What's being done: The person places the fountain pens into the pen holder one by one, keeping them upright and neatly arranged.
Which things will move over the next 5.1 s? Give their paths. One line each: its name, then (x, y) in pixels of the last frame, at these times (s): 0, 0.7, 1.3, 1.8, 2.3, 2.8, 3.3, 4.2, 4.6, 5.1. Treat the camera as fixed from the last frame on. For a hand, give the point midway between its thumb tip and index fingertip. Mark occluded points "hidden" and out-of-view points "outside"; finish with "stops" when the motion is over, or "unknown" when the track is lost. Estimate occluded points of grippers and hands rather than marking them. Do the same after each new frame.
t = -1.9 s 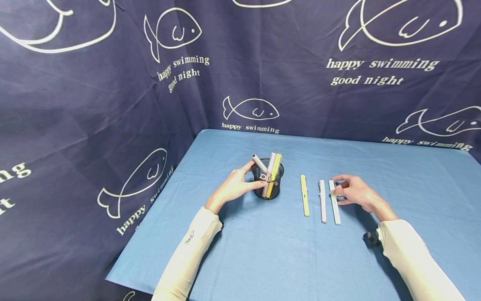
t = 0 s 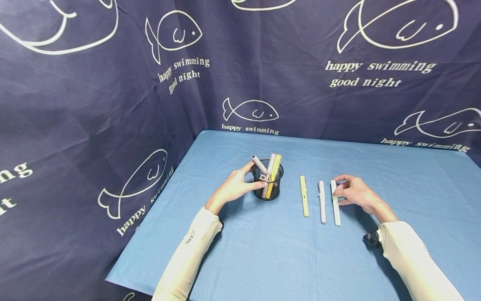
white fountain pen: (335, 203) (336, 200) (336, 199) (334, 195) (334, 189) (334, 185) (332, 181) (323, 177) (319, 176) (316, 174)
right hand: (339, 188) (340, 186) (341, 183) (339, 179) (342, 173) (342, 168) (340, 166) (331, 160) (327, 159) (325, 157)

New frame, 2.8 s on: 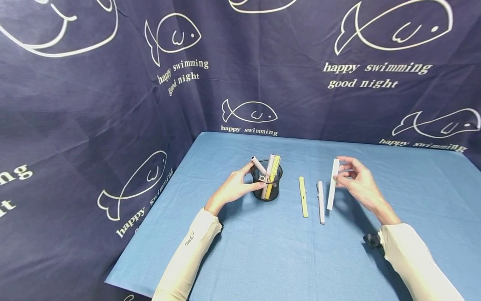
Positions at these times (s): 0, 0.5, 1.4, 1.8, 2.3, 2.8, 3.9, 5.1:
white fountain pen: (333, 185) (331, 182) (321, 177) (317, 177) (315, 174) (312, 173) (302, 168) (294, 165)
right hand: (340, 169) (338, 166) (330, 161) (326, 159) (324, 157) (321, 156) (310, 151) (303, 148)

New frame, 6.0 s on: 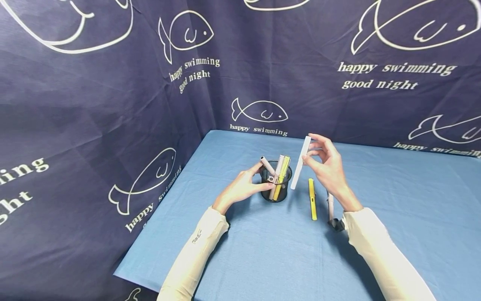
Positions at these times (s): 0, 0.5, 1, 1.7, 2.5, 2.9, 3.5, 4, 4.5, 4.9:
white fountain pen: (301, 163) (298, 162) (295, 161) (294, 157) (291, 158) (290, 160) (282, 181) stops
right hand: (311, 146) (308, 144) (306, 143) (305, 140) (303, 143) (302, 144) (303, 146) (311, 149) (319, 150) (324, 152)

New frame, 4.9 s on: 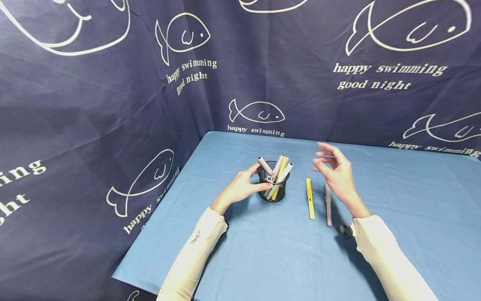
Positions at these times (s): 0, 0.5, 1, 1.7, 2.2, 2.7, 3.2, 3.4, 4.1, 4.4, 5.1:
right hand: (320, 152) (325, 154) (330, 157) (338, 160) (341, 163) (342, 166) (342, 167) (343, 167) (344, 171) (343, 172) (341, 176)

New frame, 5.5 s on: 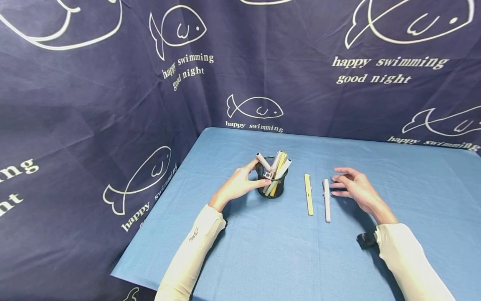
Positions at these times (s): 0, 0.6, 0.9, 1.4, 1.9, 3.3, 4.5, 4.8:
right hand: (340, 174) (339, 177) (337, 179) (335, 181) (331, 183) (330, 185) (331, 185) (334, 181)

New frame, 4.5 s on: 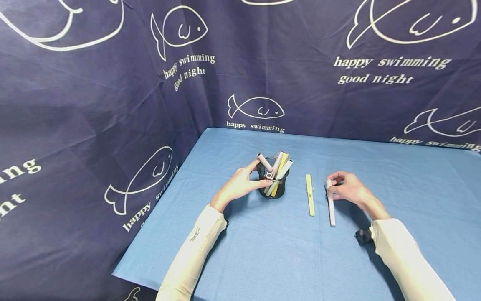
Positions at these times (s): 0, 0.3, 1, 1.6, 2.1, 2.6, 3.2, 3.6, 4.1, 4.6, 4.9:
pale pink fountain pen: (331, 203) (333, 201) (332, 195) (330, 189) (328, 186) (325, 182) (323, 179) (321, 177) (316, 175) (313, 174) (310, 172)
right hand: (333, 186) (335, 182) (338, 176) (337, 171) (334, 168) (332, 163) (331, 159) (329, 157) (326, 156) (322, 155) (320, 153)

